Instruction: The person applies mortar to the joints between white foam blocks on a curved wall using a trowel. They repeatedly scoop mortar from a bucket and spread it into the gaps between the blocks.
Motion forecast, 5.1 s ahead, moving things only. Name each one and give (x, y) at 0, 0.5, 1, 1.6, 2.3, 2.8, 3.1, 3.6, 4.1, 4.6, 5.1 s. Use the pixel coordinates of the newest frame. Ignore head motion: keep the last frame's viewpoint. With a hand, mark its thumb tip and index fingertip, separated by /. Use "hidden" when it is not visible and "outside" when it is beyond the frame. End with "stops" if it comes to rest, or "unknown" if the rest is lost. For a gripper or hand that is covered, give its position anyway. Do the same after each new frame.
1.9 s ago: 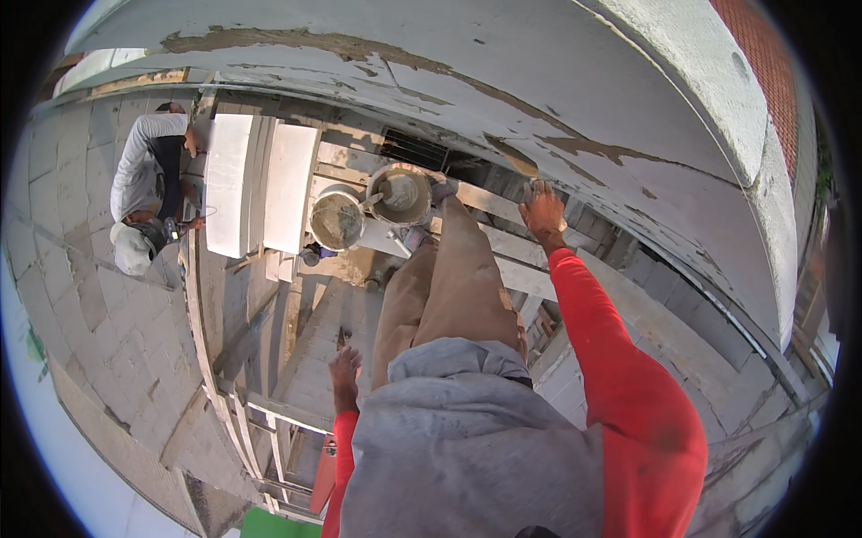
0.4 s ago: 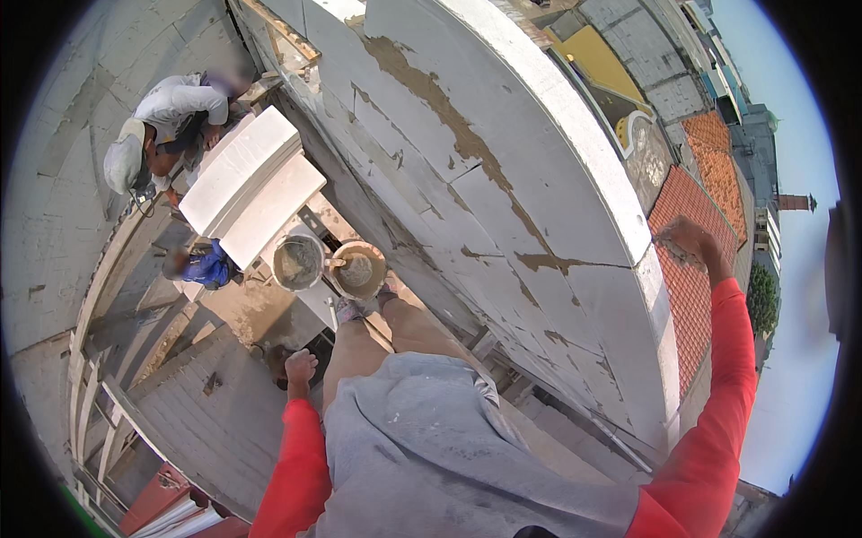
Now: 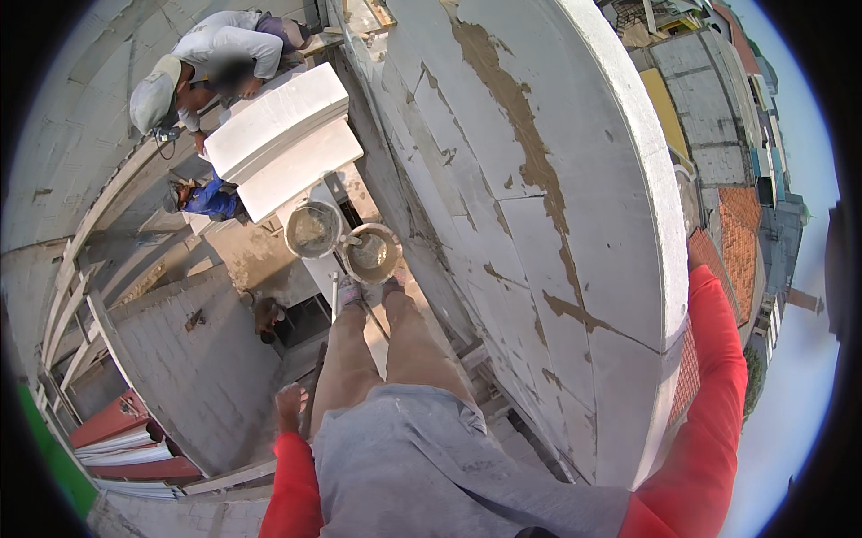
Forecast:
pointed mortar trowel with pale handle: hidden hidden hidden (736, 296) (465, 315) (468, 305) (465, 301) (479, 333) (481, 339) (467, 298) hidden
left hand: (299, 384)/(301, 387) (324, 417)/(321, 412) (329, 380)/(327, 379) (325, 302)/(326, 302) (329, 403)/(323, 404) (320, 351)/(317, 355) (294, 314)/(298, 309) (302, 342)/(306, 350) (289, 333)/(293, 332) (309, 339)/(309, 341) (341, 358)/(338, 361)
right hand: (661, 268)/(665, 271) (637, 129)/(639, 125) (691, 184)/(684, 176) (773, 337)/(754, 333) (470, 327)/(485, 328) (472, 313)/(487, 318) (465, 307)/(483, 313) (485, 351)/(491, 353) (483, 361)/(492, 357) (472, 327)/(486, 330) (507, 321)/(523, 322)

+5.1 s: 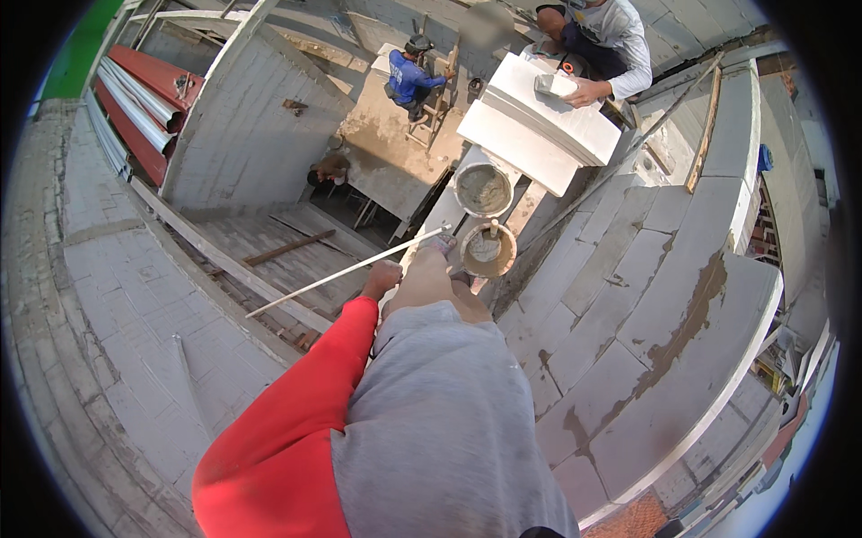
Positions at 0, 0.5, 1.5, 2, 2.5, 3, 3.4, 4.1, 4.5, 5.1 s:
pointed mortar trowel with pale handle: hidden hidden (498, 373) (589, 180) (556, 239) (496, 362) (465, 342) (587, 207) (610, 127) (565, 208)
left hand: (401, 279)/(396, 277) (398, 275)/(393, 275) (433, 228)/(432, 231) (417, 273)/(400, 260) (430, 277)/(416, 270) (404, 309)/(395, 304) (407, 322)/(395, 320) (443, 223)/(441, 222) (509, 110)/(504, 95) (526, 104)/(511, 90)
right hand: (515, 394)/(519, 405) (538, 359)/(539, 372) (491, 377)/(488, 385) (572, 190)/(574, 199) (543, 253)/(549, 257) (481, 381)/(487, 384) (457, 362)/(469, 351) (574, 229)/(580, 231) (610, 151)/(620, 145) (557, 239)/(571, 227)

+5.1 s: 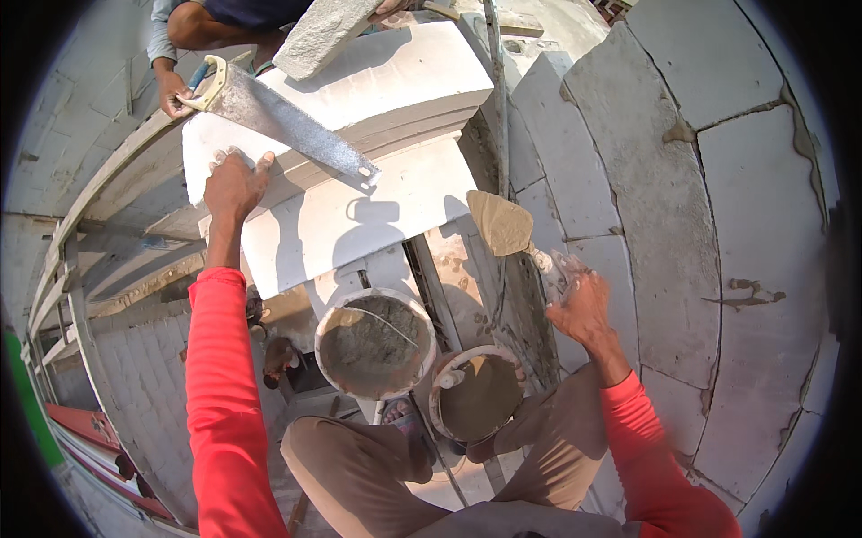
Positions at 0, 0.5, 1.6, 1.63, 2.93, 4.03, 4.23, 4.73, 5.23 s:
pointed mortar trowel with pale handle: (513, 234) (492, 257) (450, 263) (452, 261) (490, 204) (538, 257) (523, 240) (470, 201) (458, 157)
white bucket of grey mortar: (374, 344) (374, 344) (374, 347) (374, 347) (344, 312) stops
stained bucket of wet tan mortar: (478, 394) (478, 394) (478, 394) (478, 394) (467, 326) (464, 310) stops
left hand: (272, 157)/(237, 167) (281, 150)/(233, 150) (320, 319)/(314, 326) (319, 318)/(314, 326) (433, 360)/(423, 358) (273, 131)/(234, 123) stops
right hand: (555, 298)/(555, 253) (535, 307)/(545, 283) (436, 311)/(432, 315) (435, 310)/(431, 315) (479, 252)/(493, 251) (556, 309)/(572, 301) (539, 294)/(556, 286) (483, 261)/(495, 253) (454, 228)/(459, 235)

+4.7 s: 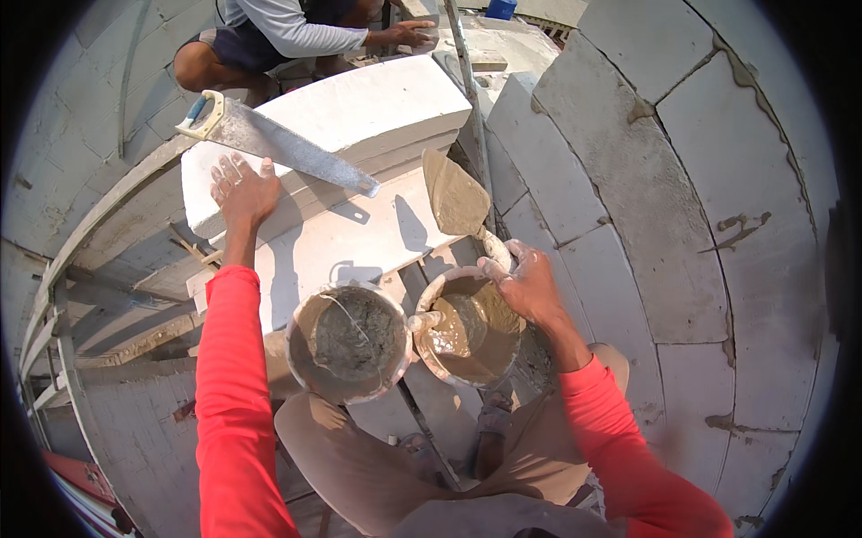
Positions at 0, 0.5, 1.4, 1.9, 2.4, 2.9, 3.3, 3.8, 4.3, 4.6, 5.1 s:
pointed mortar trowel with pale handle: (465, 208) (450, 164) (504, 140) (490, 132) (495, 134) (496, 151) (494, 150) (493, 119) (483, 168) (454, 174) (472, 181)
right hand: (485, 263)/(494, 257) (454, 230)/(459, 240) (515, 179)/(524, 175) (492, 155)/(503, 151) (501, 168)/(509, 162) (512, 183)/(518, 174) (510, 180)/(518, 171) (500, 145)/(508, 143) (483, 218)/(482, 214) (460, 225)/(458, 222) (467, 221)/(468, 229)

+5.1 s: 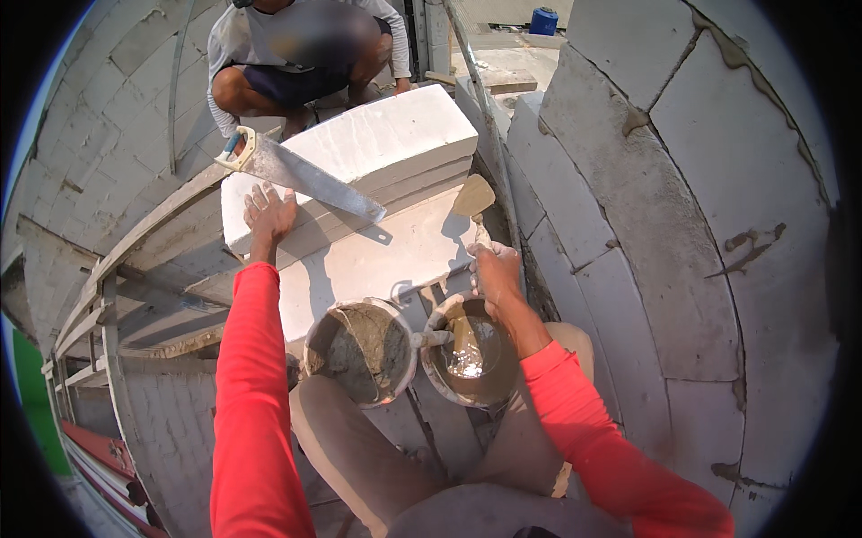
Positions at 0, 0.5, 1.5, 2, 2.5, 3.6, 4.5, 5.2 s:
pointed mortar trowel with pale handle: (475, 207) (482, 190) (488, 112) (464, 206) (402, 242) (437, 110) (406, 92) (465, 239)
right hand: (471, 246)/(472, 253) (474, 234)/(474, 239) (498, 113)/(497, 121) (471, 249)/(473, 249) (429, 284)/(437, 279) (471, 125)/(480, 117) (438, 85)/(449, 77) (501, 261)/(510, 254)

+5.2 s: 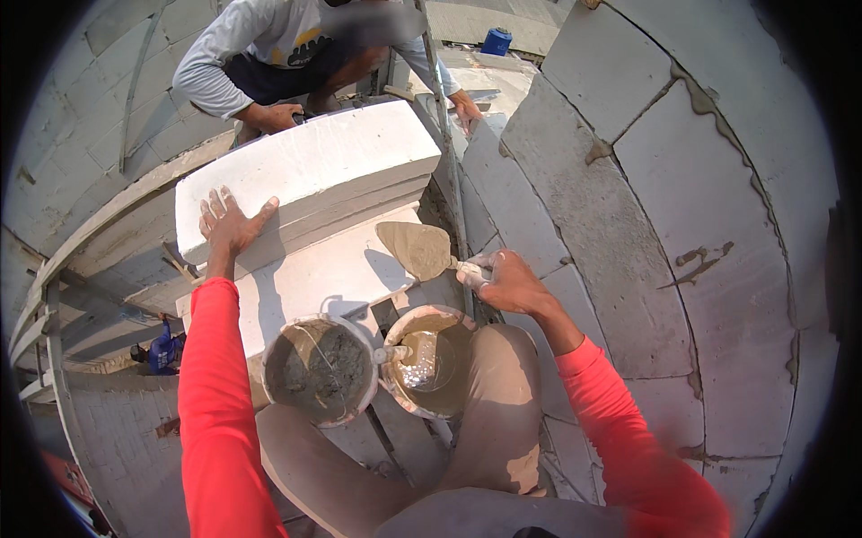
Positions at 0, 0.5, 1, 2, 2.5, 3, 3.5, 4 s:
pointed mortar trowel with pale handle: (428, 256) (479, 310) (480, 314) (466, 312) (464, 299) (350, 279) (321, 283) (321, 283)
right hand: (463, 277)/(470, 270) (509, 378)/(480, 371) (517, 383)/(483, 375) (511, 380)/(476, 373) (497, 367)/(469, 360) (401, 304)/(396, 293) (368, 285)/(357, 262) (395, 294)/(396, 284)

